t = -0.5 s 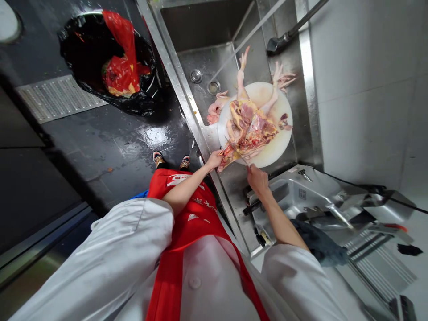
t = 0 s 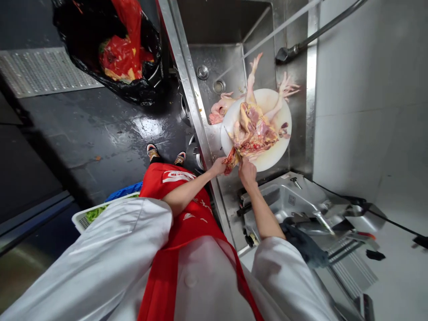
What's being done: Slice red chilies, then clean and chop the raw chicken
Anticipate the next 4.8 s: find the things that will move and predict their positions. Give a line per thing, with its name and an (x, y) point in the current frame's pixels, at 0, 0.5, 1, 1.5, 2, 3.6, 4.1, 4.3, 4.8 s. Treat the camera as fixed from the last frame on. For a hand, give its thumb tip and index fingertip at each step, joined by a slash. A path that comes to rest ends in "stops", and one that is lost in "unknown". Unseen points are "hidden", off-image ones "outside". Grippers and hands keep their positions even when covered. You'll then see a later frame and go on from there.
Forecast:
steel cleaver: (237, 152) (235, 143) (239, 155) (235, 141) (265, 173) (251, 164) (253, 170) (256, 175) (256, 178)
raw chicken neck piece: (231, 160) (227, 157) (222, 153) (187, 153) (214, 134) (281, 138) stops
right hand: (244, 165)/(245, 162) (243, 161)/(243, 161) (243, 170)/(244, 170) (240, 158)/(240, 159) (255, 185)/(252, 184) (241, 180)/(237, 179) (244, 183)/(238, 182) (247, 188)/(241, 186) (246, 190)/(240, 187)

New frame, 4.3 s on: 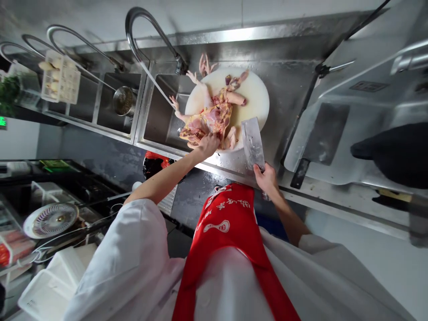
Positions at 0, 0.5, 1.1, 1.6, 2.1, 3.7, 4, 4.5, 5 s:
steel cleaver: (253, 145) (257, 146) (252, 147) (221, 144) (219, 136) (219, 146) (221, 147) (222, 149) (220, 156)
left hand: (214, 142)/(216, 141) (214, 142)/(214, 141) (210, 142)/(210, 142) (210, 147)/(211, 146) (209, 143)/(211, 146) (212, 146)/(214, 145) (211, 147)/(212, 149) stops
right hand: (255, 165)/(255, 166) (258, 167)/(257, 168) (253, 167)/(252, 169) (226, 161)/(227, 163) (221, 154)/(222, 157) (222, 162)/(224, 166) (227, 162)/(229, 165) (228, 167)/(229, 169) (222, 167)/(221, 166)

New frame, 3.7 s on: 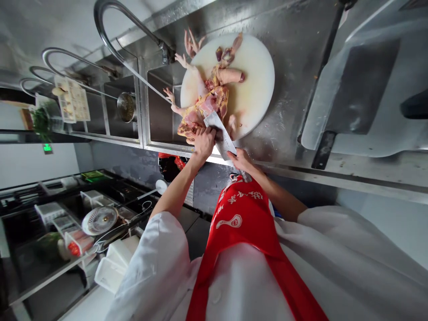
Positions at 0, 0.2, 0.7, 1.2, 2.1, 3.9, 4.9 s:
steel cleaver: (221, 136) (224, 136) (224, 139) (223, 146) (240, 147) (231, 144) (235, 147)
left hand: (212, 138)/(215, 136) (212, 139)/(214, 141) (210, 139)/(212, 138) (212, 140)/(210, 141) (212, 140)/(212, 139) (208, 141)/(211, 147) (187, 174)/(188, 176)
right hand: (227, 152)/(230, 157) (232, 152)/(235, 154) (234, 157)/(236, 159) (227, 158)/(227, 157) (247, 163)/(247, 165) (238, 160)/(241, 162) (250, 160)/(254, 161)

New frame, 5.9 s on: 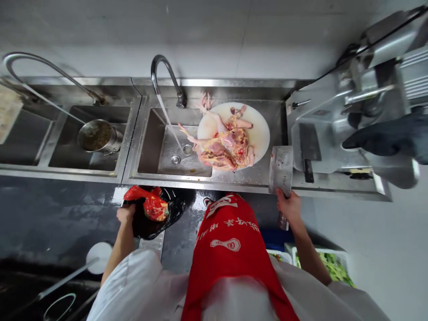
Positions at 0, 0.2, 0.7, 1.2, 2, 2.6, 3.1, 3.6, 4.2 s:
steel cleaver: (281, 173) (282, 169) (287, 159) (287, 161) (288, 169) (292, 172) (293, 171) (287, 171) hidden
left hand: (137, 201)/(131, 204) (172, 153)/(172, 149) (240, 139)/(244, 135) (241, 142)/(246, 139) (243, 147)/(244, 143) (241, 142)/(245, 139) (240, 142)/(240, 141) (227, 139)/(226, 137) (189, 150)/(187, 150)
right hand: (276, 188)/(280, 196) (275, 184)/(279, 193) (282, 172)/(279, 178) (281, 174)/(277, 178) (279, 181)/(276, 186) (283, 183)/(280, 189) (282, 184)/(279, 191) (278, 183)/(276, 189) unknown

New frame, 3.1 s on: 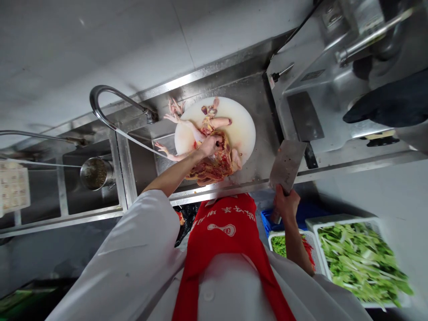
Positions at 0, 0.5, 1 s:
left hand: (220, 149)/(220, 148) (204, 152)/(203, 150) (171, 174)/(170, 174)

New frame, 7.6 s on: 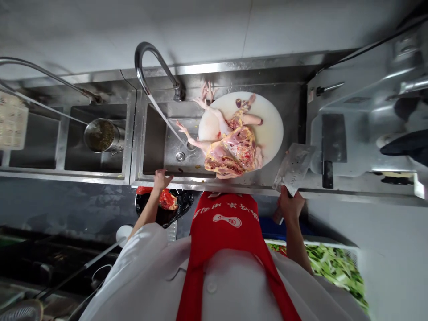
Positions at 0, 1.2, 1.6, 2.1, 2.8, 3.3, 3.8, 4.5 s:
steel cleaver: (294, 170) (292, 168) (292, 171) (300, 190) (229, 161) (233, 158) (228, 151) (240, 122)
raw chicken carcass: (231, 151) (160, 160) (182, 130) (187, 133) stops
raw chicken neck piece: (249, 119) (249, 119) (249, 119) (252, 124) (229, 151) (222, 165) (215, 167) (208, 171)
left hand: (179, 175)/(173, 171) (152, 162)/(156, 162) (199, 126)/(198, 130) (235, 130)/(237, 128) (225, 161)/(224, 160) (219, 160)/(217, 163) unknown
right hand: (281, 184)/(280, 191) (283, 182)/(280, 185) (283, 186)/(281, 190) (289, 202)/(285, 206) (236, 175)/(236, 174) (235, 175)/(237, 173) (232, 168)/(235, 166) (242, 142)/(244, 142)

